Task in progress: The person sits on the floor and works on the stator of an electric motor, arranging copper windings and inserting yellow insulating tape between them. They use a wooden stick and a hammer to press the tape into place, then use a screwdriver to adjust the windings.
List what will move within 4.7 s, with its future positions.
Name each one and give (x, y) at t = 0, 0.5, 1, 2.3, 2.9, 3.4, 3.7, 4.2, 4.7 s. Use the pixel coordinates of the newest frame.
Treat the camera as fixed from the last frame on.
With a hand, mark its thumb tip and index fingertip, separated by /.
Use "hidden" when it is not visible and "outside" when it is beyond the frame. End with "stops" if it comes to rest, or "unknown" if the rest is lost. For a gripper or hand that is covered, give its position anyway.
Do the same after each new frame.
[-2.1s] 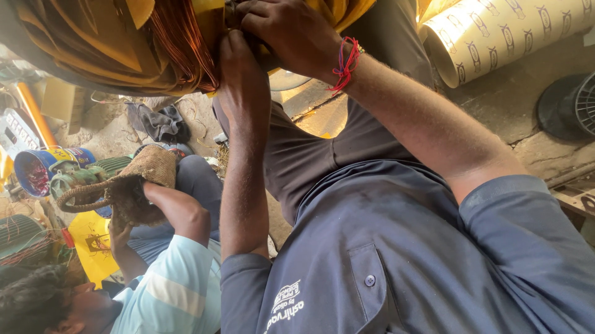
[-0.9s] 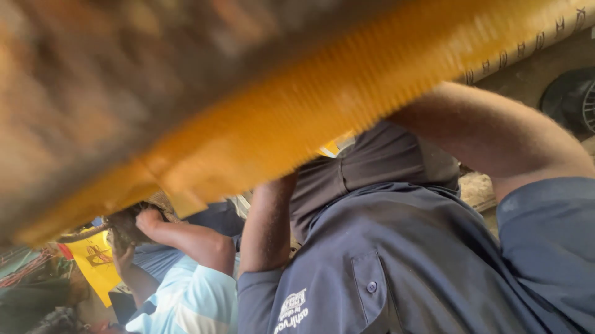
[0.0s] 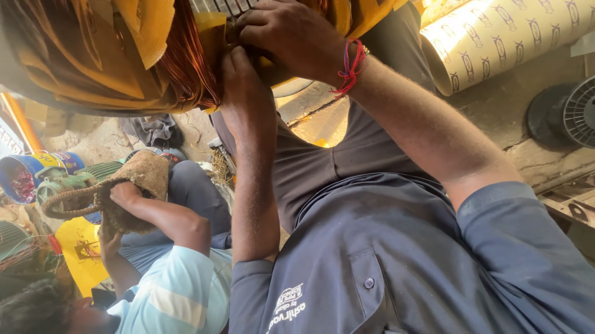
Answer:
right hand: (252, 62)/(241, 39) (254, 52)/(238, 36) (253, 43)/(243, 37) (268, 54)/(265, 43) (261, 44)/(257, 40) (262, 46)/(254, 37) (253, 45)/(247, 36) (258, 41)/(247, 28) (268, 38)/(261, 21)

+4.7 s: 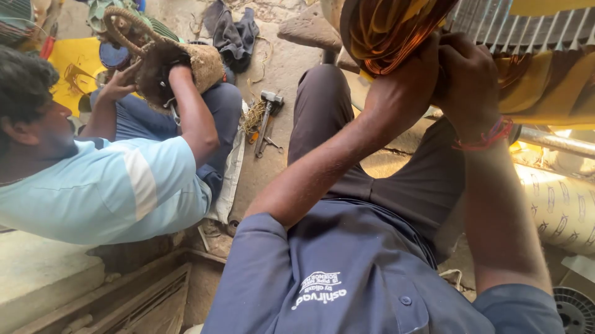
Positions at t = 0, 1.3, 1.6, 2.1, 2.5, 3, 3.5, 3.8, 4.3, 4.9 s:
left hand: (423, 71)/(427, 49) (392, 79)/(402, 55) (417, 69)/(420, 56) (427, 55)/(425, 53) (431, 91)/(439, 83) (410, 74)/(417, 44) (397, 101)/(405, 85) (398, 99)/(408, 86) (405, 91)/(414, 84) (427, 89)/(437, 52)

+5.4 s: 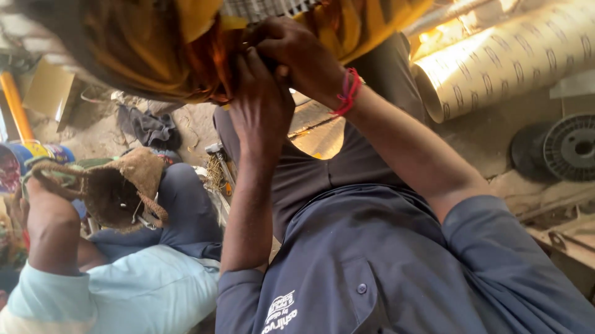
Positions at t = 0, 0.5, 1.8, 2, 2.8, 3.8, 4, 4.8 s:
left hand: (282, 64)/(253, 48) (283, 60)/(257, 63) (262, 84)/(257, 68) (268, 83)/(265, 74) (264, 79)/(249, 49) (259, 86)/(246, 53) (258, 88)/(246, 53) (268, 79)/(248, 51)
right hand: (259, 63)/(250, 49) (263, 64)/(260, 55) (291, 64)/(281, 48) (297, 60)/(289, 46) (264, 67)/(256, 54) (264, 62)/(258, 55) (263, 63)/(259, 56) (263, 62)/(259, 51)

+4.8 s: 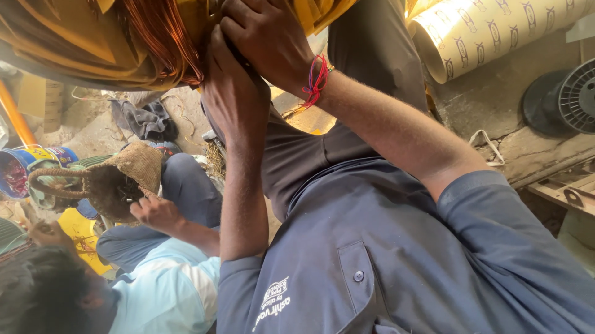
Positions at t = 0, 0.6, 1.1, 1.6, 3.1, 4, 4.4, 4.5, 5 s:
left hand: (242, 55)/(215, 26) (242, 60)/(214, 28) (242, 69)/(211, 32) (243, 80)/(215, 36) (253, 82)/(241, 69) (240, 63)/(215, 25) (242, 70)/(214, 26) (246, 74)/(215, 29) (247, 78)/(213, 33)

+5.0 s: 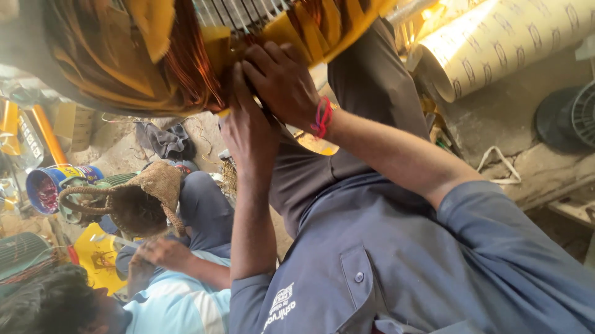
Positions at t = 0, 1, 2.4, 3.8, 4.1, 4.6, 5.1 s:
left hand: (263, 104)/(233, 66) (232, 107)/(238, 112) (218, 107)/(226, 119) (259, 105)/(256, 89) (254, 107)/(239, 89) (254, 110)/(243, 84) (261, 121)/(249, 111)
right hand: (250, 81)/(244, 65) (261, 95)/(258, 86) (252, 95)/(242, 89) (263, 97)/(261, 54) (252, 99)/(239, 67) (278, 54)/(268, 34) (376, 121)/(390, 125)

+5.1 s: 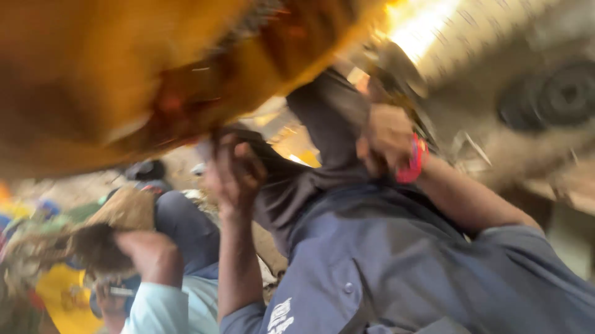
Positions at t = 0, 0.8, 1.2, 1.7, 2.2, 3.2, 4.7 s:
wooden stick: hidden (407, 148) (406, 138) (478, 125) (354, 111) (336, 116) (322, 145)
hammer with grey handle: hidden (417, 161) (416, 151) (481, 145) (464, 110) (468, 16) (368, 113)
left hand: (242, 144)/(229, 136) (214, 163)/(194, 156) (255, 161)/(248, 156) (422, 160)/(416, 120) (374, 136)/(371, 100) (301, 119)/(339, 97) (285, 135)/(327, 122)
right hand: (360, 128)/(373, 130) (387, 157)/(419, 155) (385, 150)/(400, 147) (447, 162)/(457, 144) (459, 128)/(448, 97) (483, 49)/(478, 43) (351, 86)/(357, 27)

